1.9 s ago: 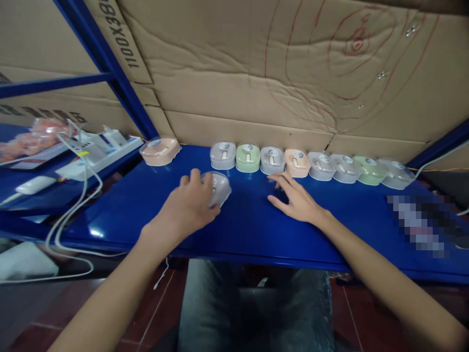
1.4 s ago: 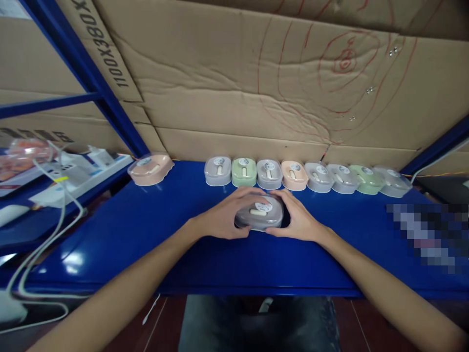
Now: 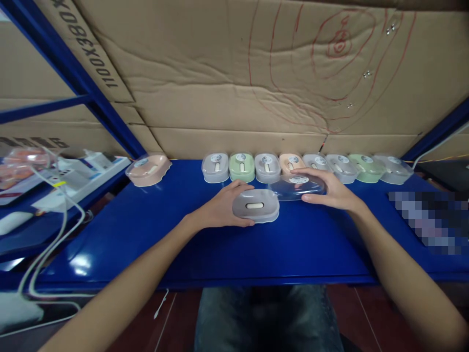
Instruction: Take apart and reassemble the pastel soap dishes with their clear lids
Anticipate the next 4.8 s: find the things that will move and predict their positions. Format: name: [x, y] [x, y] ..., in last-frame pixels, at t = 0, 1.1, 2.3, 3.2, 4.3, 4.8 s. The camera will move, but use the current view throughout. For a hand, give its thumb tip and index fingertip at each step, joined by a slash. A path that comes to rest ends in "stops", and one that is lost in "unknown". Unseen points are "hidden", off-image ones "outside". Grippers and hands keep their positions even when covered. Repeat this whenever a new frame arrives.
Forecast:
grey soap dish tray: [256, 205] [259, 202] [262, 203] [266, 224] [259, 228] [260, 229]
clear lid of grey soap dish: [299, 186] [306, 196] stops
cream base of grey soap dish: [258, 219] [261, 216] [263, 216] [256, 195] stops
left hand: [256, 226]/[257, 190] [260, 222]/[259, 186] [260, 224]/[258, 184] [247, 210]/[252, 180] [245, 206]/[252, 180] [247, 211]/[253, 181]
right hand: [299, 199]/[290, 174] [276, 216]/[269, 184] [267, 217]/[260, 195] [272, 244]/[267, 211] [265, 257]/[256, 207] [267, 250]/[258, 212]

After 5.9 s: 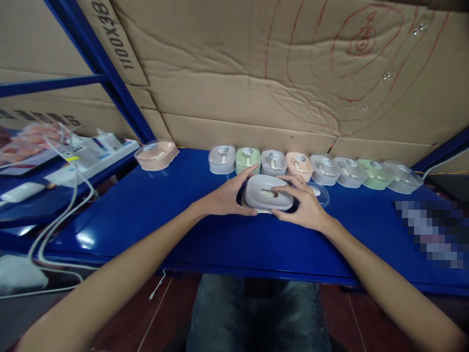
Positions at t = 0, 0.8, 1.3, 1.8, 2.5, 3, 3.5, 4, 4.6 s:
clear lid of grey soap dish: [318, 195] [318, 195] [318, 195] [302, 193] [302, 194] [290, 186] [276, 196] [276, 199] [273, 198]
left hand: [259, 216]/[261, 164] [257, 215]/[265, 175] [256, 216]/[265, 177] [255, 213]/[263, 177] [254, 212]/[262, 177] [260, 215]/[262, 172] [266, 220]/[265, 171] stops
right hand: [273, 210]/[272, 192] [270, 211]/[267, 195] [281, 206]/[280, 185] [292, 203]/[294, 190] [298, 205]/[291, 185] [288, 194]/[290, 174] [273, 208]/[269, 186] [269, 211]/[265, 189] [268, 211]/[262, 190]

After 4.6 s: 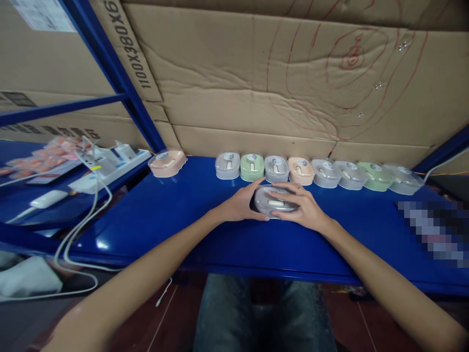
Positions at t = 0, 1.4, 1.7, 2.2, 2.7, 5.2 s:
grey soap dish tray: [276, 202] [270, 205] [222, 205] [198, 173] [206, 163] [204, 164]
clear lid of grey soap dish: [277, 198] [270, 200] [222, 199] [198, 167] [207, 157] [204, 158]
left hand: [270, 221]/[269, 178] [259, 226]/[271, 200] [214, 226]/[223, 196] [198, 187]/[198, 167] [207, 177]/[208, 156] unknown
right hand: [273, 213]/[267, 193] [294, 179]/[282, 178] [291, 183]/[279, 182] [290, 184]/[278, 186] [288, 185]/[277, 187] [279, 204]/[273, 187]

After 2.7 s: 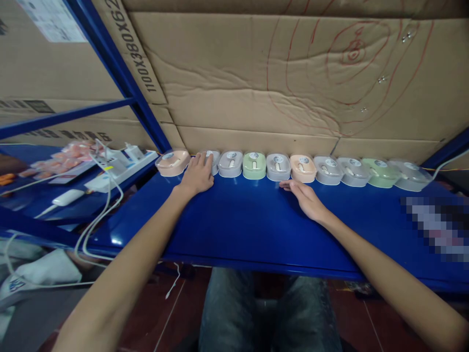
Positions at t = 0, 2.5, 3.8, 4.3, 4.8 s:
peach soap dish tray: [172, 164] hidden [279, 203] [256, 196] [259, 196]
clear lid of peach soap dish: [171, 158] hidden [280, 195] [311, 192] [305, 197]
cream base of peach soap dish: hidden hidden [282, 219] [259, 209] [262, 209]
right hand: [289, 182]/[278, 185] [279, 201]/[275, 185] [282, 211]/[278, 186] [314, 205]/[305, 182] [310, 214]/[302, 187]

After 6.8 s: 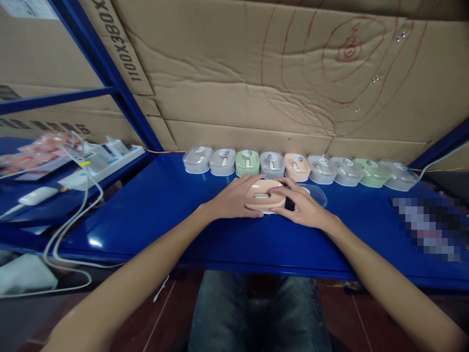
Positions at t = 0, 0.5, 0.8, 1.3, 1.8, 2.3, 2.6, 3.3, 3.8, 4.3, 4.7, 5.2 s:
peach soap dish tray: [265, 197] [265, 184] [266, 182] [265, 177] [262, 186] [263, 192] stops
left hand: [266, 216]/[270, 177] [262, 194]/[260, 165] [262, 182]/[259, 174] [254, 166]/[260, 174] [253, 201]/[259, 163] [254, 208]/[260, 179] [254, 211]/[259, 180] stops
right hand: [272, 210]/[266, 193] [277, 194]/[272, 182] [286, 182]/[277, 177] [291, 178]/[279, 173] [278, 200]/[274, 181] [277, 205]/[270, 185] stops

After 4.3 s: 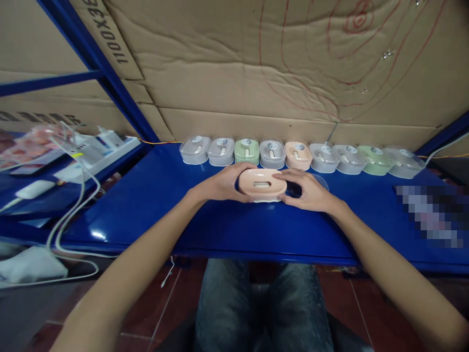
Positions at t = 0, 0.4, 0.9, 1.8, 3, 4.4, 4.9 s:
peach soap dish tray: [262, 184] [262, 184] [262, 184] [262, 187] [269, 188] stops
clear lid of peach soap dish: [311, 186] [311, 186] [311, 186] [311, 186] [290, 171] [274, 184] [273, 183]
cream base of peach soap dish: [263, 199] [263, 199] [263, 199] [263, 201] [270, 202] stops
left hand: [253, 201]/[259, 170] [253, 201]/[260, 170] [253, 204]/[261, 171] [255, 207]/[262, 175] [263, 205]/[266, 166] [269, 208]/[271, 163] [269, 208]/[270, 164]
right hand: [278, 197]/[270, 177] [278, 196]/[270, 177] [278, 196]/[270, 178] [278, 199]/[269, 181] [285, 184]/[284, 160] [268, 203]/[263, 176] [267, 203]/[261, 177]

